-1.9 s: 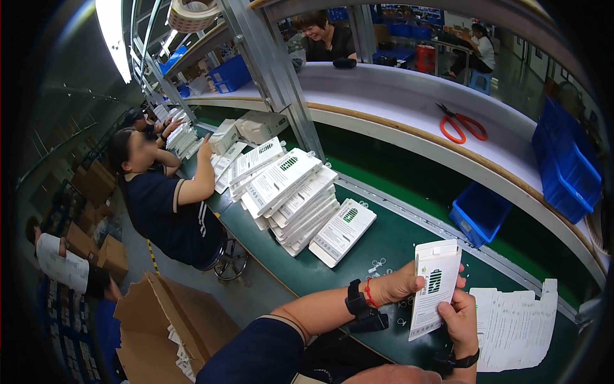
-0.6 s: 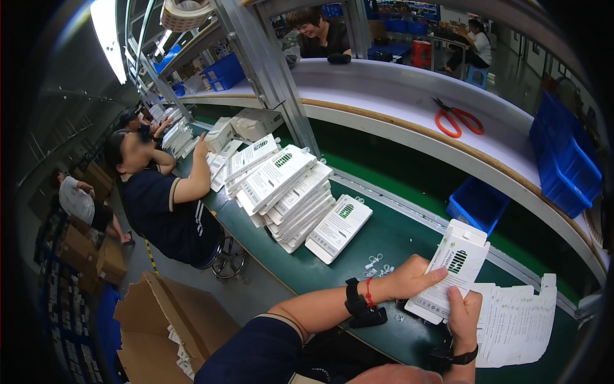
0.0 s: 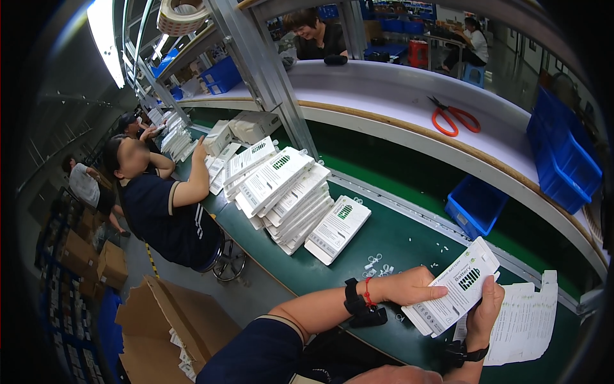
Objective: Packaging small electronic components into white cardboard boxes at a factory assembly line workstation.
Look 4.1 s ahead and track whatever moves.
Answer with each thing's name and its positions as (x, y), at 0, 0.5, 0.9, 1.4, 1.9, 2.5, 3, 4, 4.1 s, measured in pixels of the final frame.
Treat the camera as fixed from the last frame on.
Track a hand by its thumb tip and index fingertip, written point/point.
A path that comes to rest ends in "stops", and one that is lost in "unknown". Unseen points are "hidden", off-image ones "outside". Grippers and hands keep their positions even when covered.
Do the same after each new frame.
white battery box with green logo: (454, 287) (459, 281) (438, 263) (418, 266) (420, 267) (422, 272) (443, 276) (353, 235) (351, 234)
left hand: (446, 293)/(442, 301) (445, 287)/(440, 290) (438, 272)/(440, 236) (433, 289)/(447, 241) (434, 289)/(450, 247) (439, 303)/(467, 262) (442, 299)/(456, 247) (364, 234)/(353, 209) (351, 231)/(343, 209)
right hand: (490, 277)/(469, 287) (495, 272)/(479, 273) (471, 275)/(462, 278) (450, 287)/(442, 276) (451, 287)/(457, 261) (464, 283)/(469, 279) (486, 281)/(487, 279) (455, 282)/(475, 253) (452, 283)/(472, 254)

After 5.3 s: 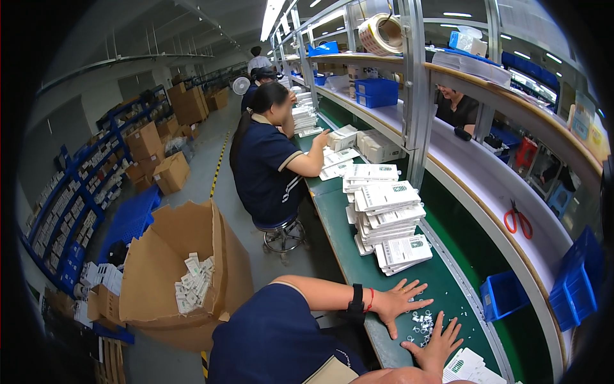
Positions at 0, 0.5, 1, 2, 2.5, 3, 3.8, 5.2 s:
white battery box with green logo: (459, 370) (459, 370) (459, 370) (459, 370) hidden hidden (460, 348) (459, 344)
pile of small plastic hang hooks: (422, 325) (436, 332) (433, 332) (433, 323) stops
left hand: (387, 339)/(430, 301) (420, 349)/(450, 319) (433, 337)/(449, 332) (442, 326)/(447, 327) (445, 327)/(448, 326) (442, 328)/(445, 327) (432, 341)/(433, 334) (437, 331)/(437, 328)
right hand: (398, 351)/(443, 316) (427, 335)/(451, 320) (446, 340)/(451, 336) (462, 371)/(491, 364) (465, 371)/(499, 363) (478, 366)/(501, 362) (469, 351)/(476, 346) (465, 349)/(471, 345)

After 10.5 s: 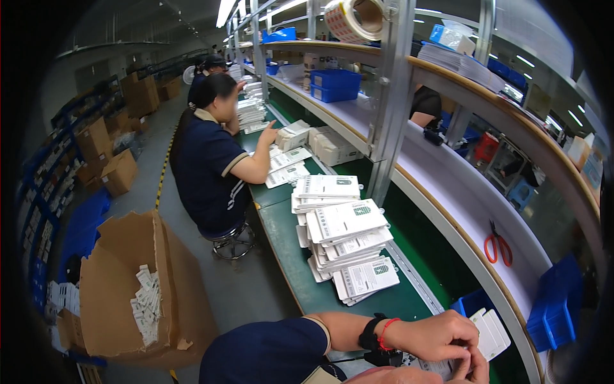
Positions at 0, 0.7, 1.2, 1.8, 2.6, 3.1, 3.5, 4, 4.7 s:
white battery box with green logo: (465, 348) (466, 338) (466, 336) (466, 336) (456, 337) (453, 338) (460, 337) (452, 351) (452, 349)
small plastic hang hook: hidden (466, 336) (464, 336) (464, 336) (465, 316) (461, 312) (470, 315) (476, 325) hidden
left hand: (462, 358)/(464, 353) (462, 341)/(463, 334) (460, 340)/(463, 333) (460, 338)/(462, 332) (462, 318)/(462, 314) (459, 310)/(458, 309) (464, 320)/(466, 318) (461, 352)/(460, 344) (460, 351)/(454, 339)
right hand: (461, 361)/(467, 352) (467, 343)/(471, 339) (466, 342)/(466, 345) (464, 342)/(466, 344) (455, 338)/(464, 328) (454, 337)/(471, 312) (449, 343)/(469, 320) (457, 357)/(462, 351) (478, 362)/(483, 352)

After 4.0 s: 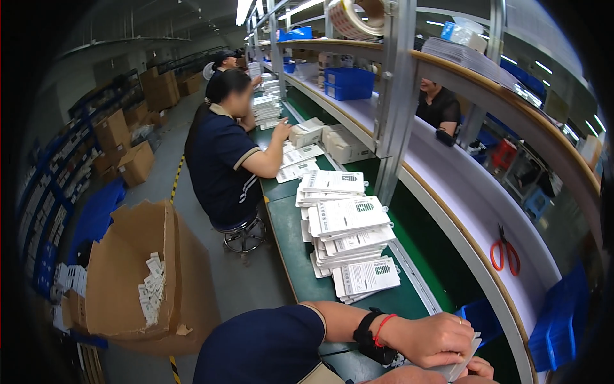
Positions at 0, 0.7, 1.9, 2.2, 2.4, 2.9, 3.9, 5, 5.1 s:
white battery box with green logo: (449, 361) (448, 359) (443, 358) (469, 357) (468, 353) (468, 351) (460, 332) (450, 330) (450, 330)
small plastic hang hook: (477, 335) hidden (463, 337) hidden hidden hidden (478, 337) (468, 334) (468, 334)
left hand: (457, 363)/(457, 354) (455, 362)/(450, 348) (422, 367)/(475, 351) (448, 368)/(442, 357) (450, 363)/(442, 356) (452, 359)/(442, 355) (448, 357)/(484, 314) (438, 353)/(475, 314) (439, 354)/(476, 314)
right hand: (454, 368)/(460, 362) (475, 375)/(481, 365) (424, 374)/(431, 365) (460, 373)/(452, 365) (455, 371)/(448, 363) (449, 377)/(449, 359) (468, 355)/(479, 336) (456, 352)/(477, 330) (458, 353)/(478, 331)

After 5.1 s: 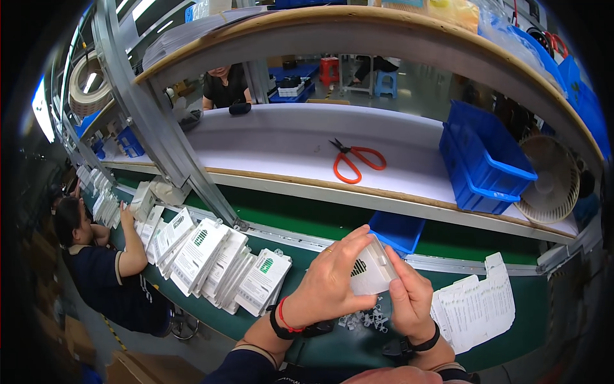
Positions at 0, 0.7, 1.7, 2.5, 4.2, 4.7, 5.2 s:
white battery box with green logo: (358, 272) (350, 270) (371, 254) (297, 271) (267, 272) stops
left hand: (374, 293)/(368, 241) (372, 288)/(373, 235) (367, 276)/(375, 221) (316, 283)/(293, 247) (341, 315)/(348, 307) (343, 315)/(339, 314) (336, 320)/(333, 320)
right hand: (387, 283)/(389, 249) (379, 280)/(377, 260) (408, 255)/(406, 238) (390, 272)/(403, 222) unknown

